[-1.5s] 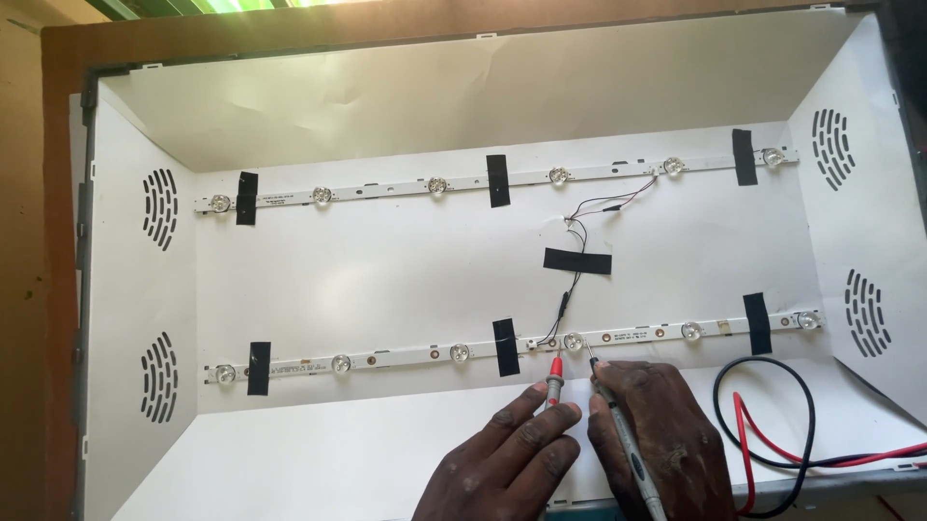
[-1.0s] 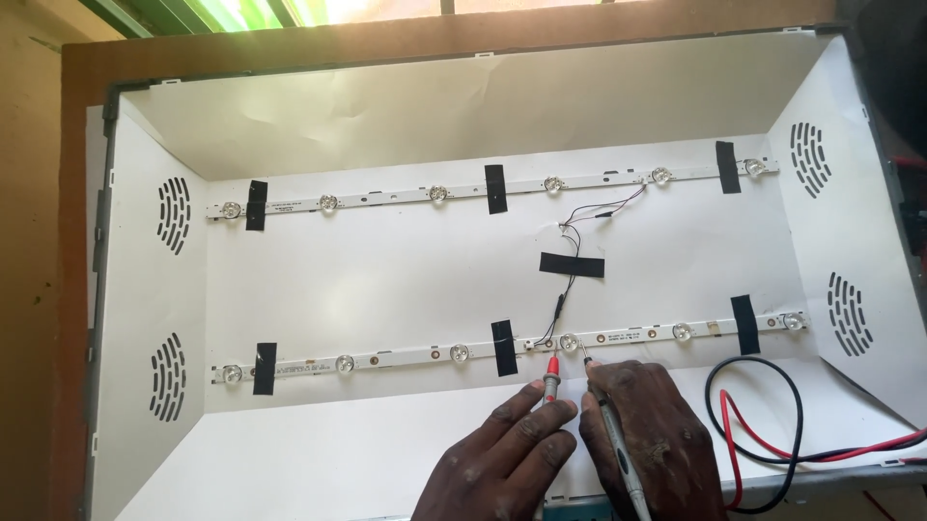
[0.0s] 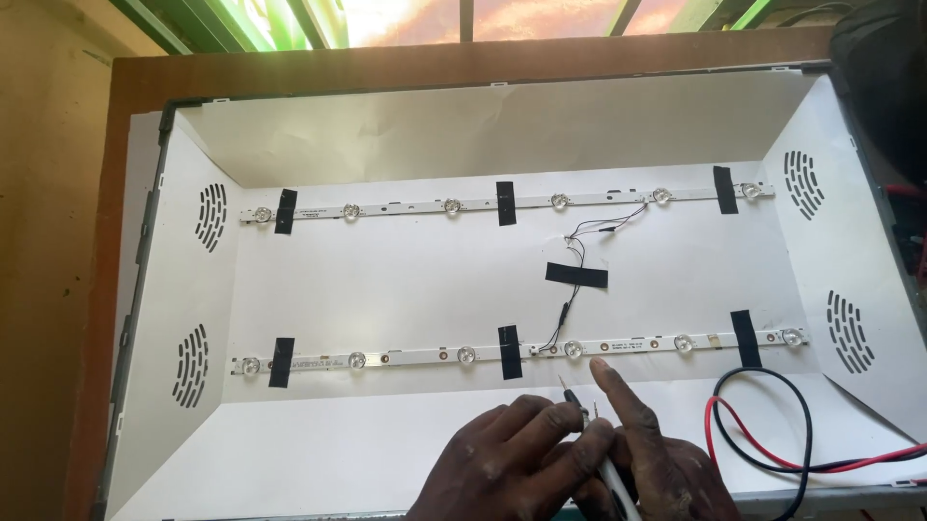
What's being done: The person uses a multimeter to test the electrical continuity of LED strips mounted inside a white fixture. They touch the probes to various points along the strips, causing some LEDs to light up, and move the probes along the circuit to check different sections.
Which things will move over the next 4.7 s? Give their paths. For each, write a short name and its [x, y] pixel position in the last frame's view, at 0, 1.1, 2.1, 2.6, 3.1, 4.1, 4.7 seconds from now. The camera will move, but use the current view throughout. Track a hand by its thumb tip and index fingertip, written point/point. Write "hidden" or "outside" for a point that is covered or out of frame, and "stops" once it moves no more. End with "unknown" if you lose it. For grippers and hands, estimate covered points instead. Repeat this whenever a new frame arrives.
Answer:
red-tipped multimeter probe: hidden [670, 428] [666, 432] [644, 435] [652, 434] [661, 433] [660, 433]
black-tipped multimeter probe: [604, 463] [539, 435] stops
left hand: [600, 461]/[606, 425] [551, 421]/[562, 390] stops
right hand: [589, 470]/[598, 363] [621, 384]/[609, 365] [611, 389]/[609, 371] [604, 393]/[602, 365] [608, 389]/[600, 371] stops

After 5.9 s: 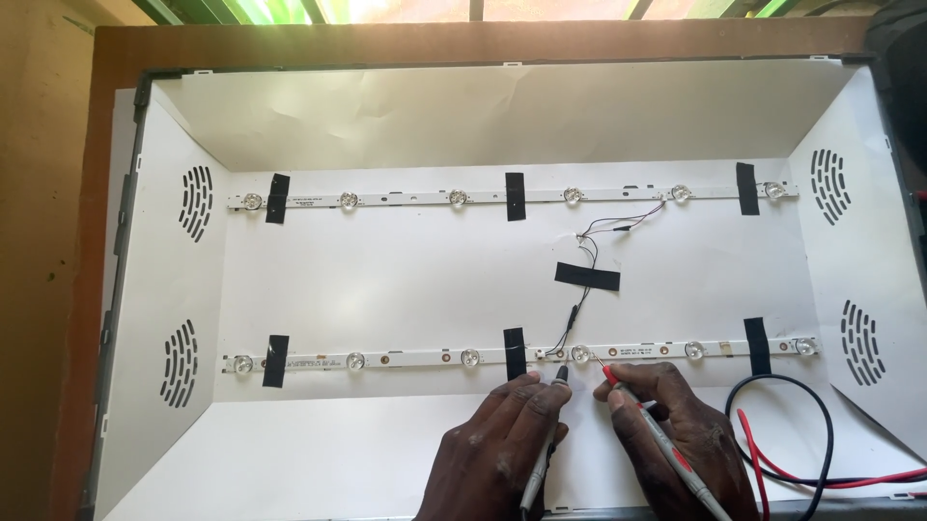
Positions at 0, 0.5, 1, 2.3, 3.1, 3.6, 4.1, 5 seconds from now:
red-tipped multimeter probe: [666, 446] [665, 446] [652, 446] [546, 455] [482, 443] [485, 444] [496, 441] [495, 445]
black-tipped multimeter probe: [545, 446] [545, 446] [546, 445] [406, 471] [422, 437] stops
left hand: [553, 427]/[566, 396] [555, 426]/[568, 394] [557, 425]/[570, 393] [418, 447]/[422, 415] [437, 433]/[430, 382] stops
right hand: [619, 398]/[611, 378] [618, 397]/[610, 378] [610, 399]/[605, 373] [502, 420]/[493, 391] [451, 410]/[447, 381] [452, 413]/[445, 388] [461, 408]/[459, 388] [455, 407]/[458, 385]

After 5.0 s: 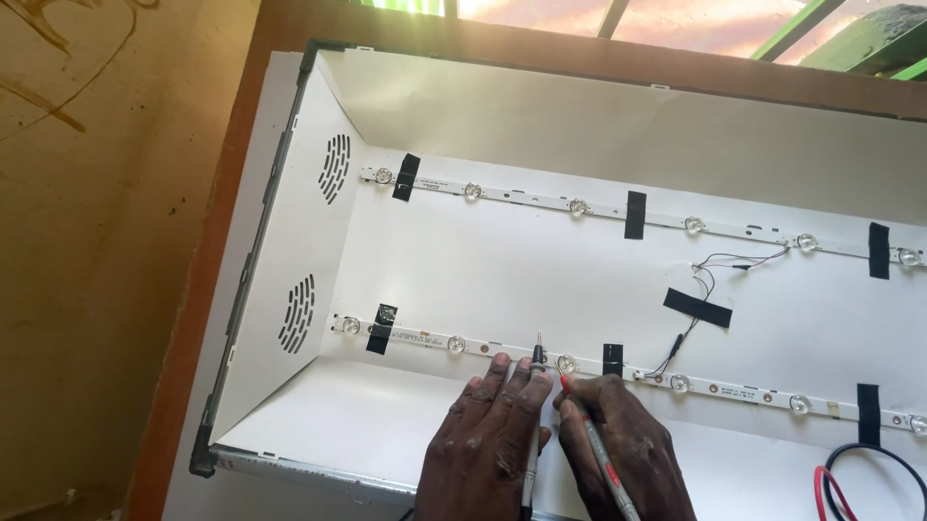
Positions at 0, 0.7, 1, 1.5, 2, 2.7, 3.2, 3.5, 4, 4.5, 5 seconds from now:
red-tipped multimeter probe: [601, 454] [605, 454] [605, 451] [605, 448] [604, 453] [606, 455] [609, 456] [611, 459] [616, 458] [691, 458] [679, 457]
black-tipped multimeter probe: [533, 434] [535, 436] [535, 438] [534, 436] [534, 437] [535, 436] [535, 437] [534, 438] [535, 439] [535, 467] [537, 462]
left hand: [545, 424]/[547, 375] [547, 426]/[550, 374] [547, 427]/[549, 376] [550, 425]/[550, 377] [548, 426]/[549, 375] [546, 427]/[551, 378] [545, 428]/[551, 380] [545, 427]/[550, 378] [546, 429]/[549, 381] [551, 459]/[557, 419] [554, 450]/[559, 410]
right hand: [565, 408]/[564, 388] [568, 410]/[569, 393] [568, 408]/[569, 391] [568, 402]/[568, 385] [567, 409]/[566, 389] [566, 408]/[567, 389] [571, 410]/[570, 390] [568, 409]/[570, 390] [573, 413]/[570, 404] [630, 409]/[621, 395] [621, 412]/[613, 398]

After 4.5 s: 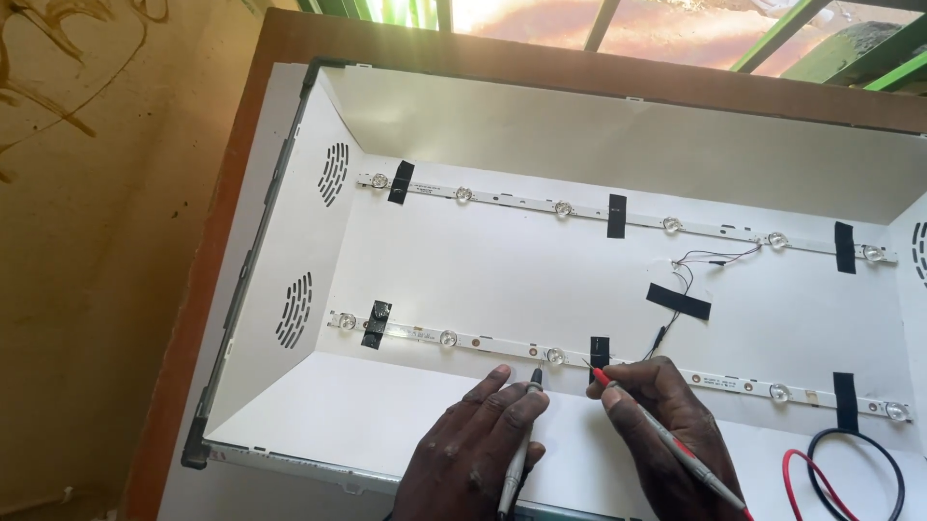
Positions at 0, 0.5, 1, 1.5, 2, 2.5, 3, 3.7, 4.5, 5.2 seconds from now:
red-tipped multimeter probe: [671, 440] [659, 440] [650, 439] [647, 441] [634, 445] [681, 431] [694, 418] [652, 379] [632, 379] [631, 380]
black-tipped multimeter probe: [520, 449] [522, 444] [521, 442] [521, 440] [522, 441] [532, 446] [549, 448] stops
left hand: [535, 441]/[540, 402] [539, 433]/[543, 395] [533, 431]/[541, 391] [533, 431]/[542, 391] [538, 430]/[543, 391] [549, 438]/[552, 400] [561, 438]/[568, 401] stops
right hand: [612, 395]/[604, 384] [604, 398]/[597, 387] [595, 396]/[587, 386] [594, 397]/[585, 382] [590, 403]/[585, 386] [620, 395]/[609, 384] [624, 386]/[616, 364] [590, 367]/[571, 357] [574, 369]/[558, 357] [572, 368]/[555, 359]

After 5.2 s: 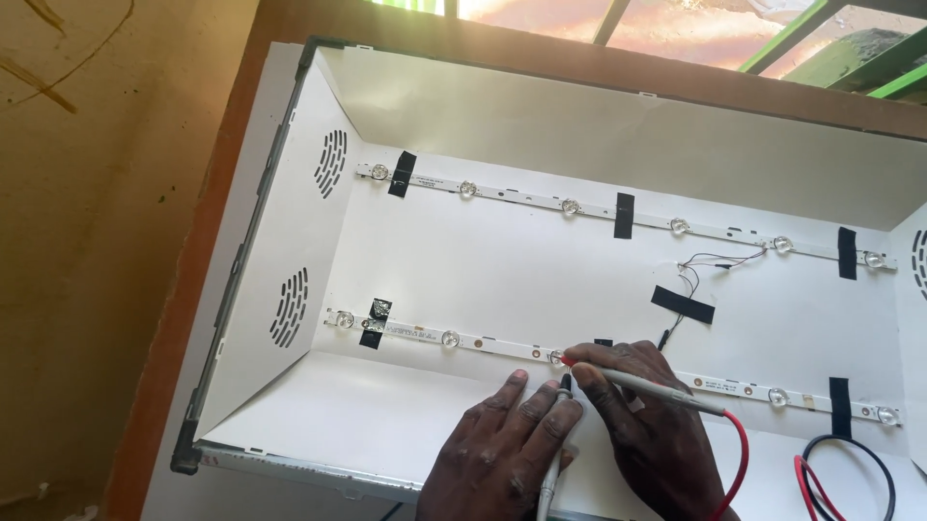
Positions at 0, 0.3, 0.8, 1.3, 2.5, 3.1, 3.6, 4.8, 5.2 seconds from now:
red-tipped multimeter probe: [643, 385] [644, 385] [717, 415] [650, 377] [552, 364] [553, 363] [551, 364] [519, 360] [418, 345]
black-tipped multimeter probe: [553, 454] [553, 454] [522, 457] [317, 449] [390, 418] [325, 406] [330, 405] [335, 407] [300, 406]
left hand: [574, 443]/[576, 403] [573, 443]/[575, 404] [548, 473]/[536, 418] [332, 444]/[347, 386] [403, 405]/[402, 366] [335, 392]/[332, 352] [342, 390]/[337, 351] [344, 403]/[335, 357] [306, 395]/[295, 352]
right hand: [583, 371]/[565, 361] [583, 373]/[565, 364] [660, 401]/[640, 366] [597, 370]/[560, 350] [494, 346]/[487, 347] [496, 347]/[486, 349] [494, 347]/[485, 349] [457, 347]/[461, 339] [375, 342]/[370, 326]

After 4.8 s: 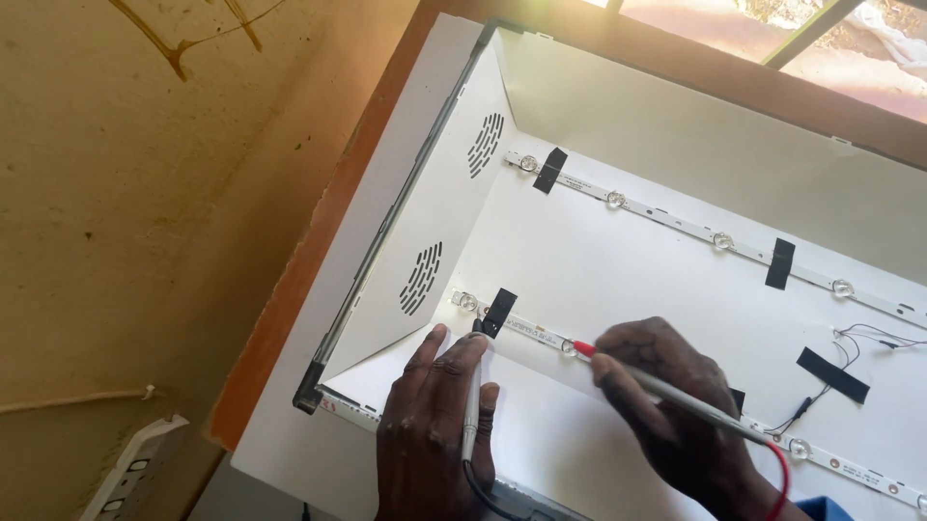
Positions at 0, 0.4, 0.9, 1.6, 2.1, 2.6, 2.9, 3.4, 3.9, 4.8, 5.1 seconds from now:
red-tipped multimeter probe: [669, 394] [562, 351] [563, 354] [559, 355] [558, 354] [566, 307] [550, 270] [526, 251] [523, 256] stops
black-tipped multimeter probe: [472, 392] [445, 383] [449, 383] [451, 379] [450, 381] [464, 396] stops
left hand: [480, 390]/[481, 343] [454, 375]/[446, 329] [457, 375]/[452, 329] [462, 373]/[457, 328] [462, 374]/[457, 327] [474, 391]/[477, 346] stops
right hand: [598, 363]/[601, 356] [520, 337]/[510, 319] [523, 339]/[513, 318] [521, 340]/[511, 320] [521, 343]/[507, 323] [518, 306]/[511, 286] [509, 277]/[495, 273] [490, 263]/[482, 282] [489, 266]/[484, 286] stops

